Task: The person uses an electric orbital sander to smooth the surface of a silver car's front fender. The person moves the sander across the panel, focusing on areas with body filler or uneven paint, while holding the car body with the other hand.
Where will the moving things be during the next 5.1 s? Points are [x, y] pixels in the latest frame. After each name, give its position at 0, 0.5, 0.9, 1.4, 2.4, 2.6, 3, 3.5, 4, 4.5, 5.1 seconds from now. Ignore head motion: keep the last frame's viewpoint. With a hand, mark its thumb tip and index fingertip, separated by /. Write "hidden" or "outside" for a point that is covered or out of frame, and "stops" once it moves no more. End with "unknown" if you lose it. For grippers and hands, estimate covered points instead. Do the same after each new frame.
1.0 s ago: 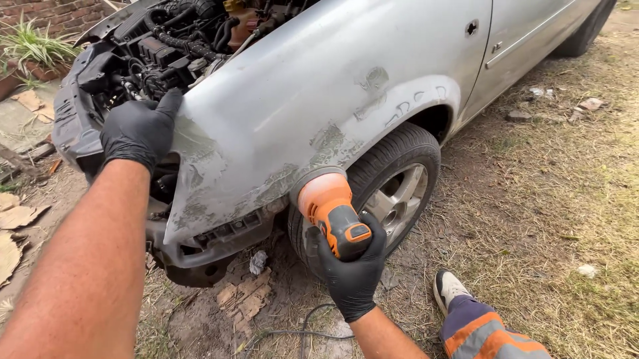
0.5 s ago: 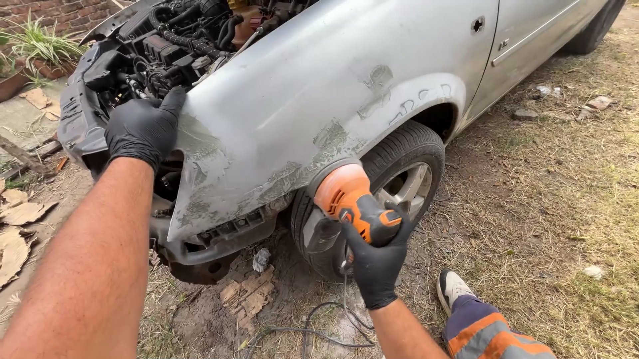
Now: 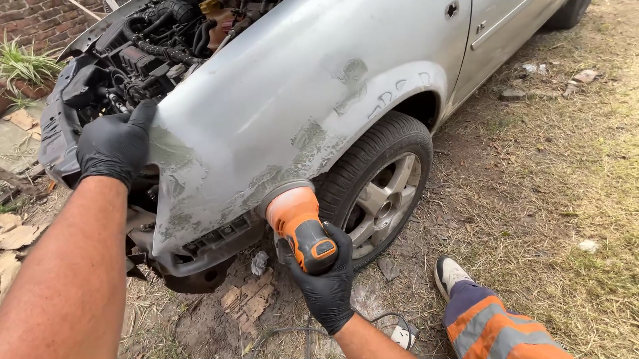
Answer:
orange and gray electric orbital sander: [300, 225] [341, 201] [321, 207] [318, 211] [343, 200] [323, 212] [342, 199] [330, 204] [307, 221] [345, 198] [316, 212]
left hand: [152, 99]/[142, 134] [149, 101]/[142, 141] [151, 99]/[140, 142] [150, 101]/[141, 142] [147, 100]/[138, 142] [148, 102]/[137, 144] [149, 101]/[138, 141] [148, 101]/[136, 142] [149, 102]/[137, 145] [147, 103]/[134, 146] [148, 101]/[132, 147]
right hand: [286, 247]/[322, 227] [338, 226]/[370, 203] [310, 232]/[345, 214] [309, 235]/[345, 218] [339, 224]/[369, 204] [316, 239]/[348, 217] [337, 222]/[365, 207] [329, 228]/[358, 211] [299, 241]/[332, 223] [339, 220]/[372, 203] [306, 238]/[340, 220]

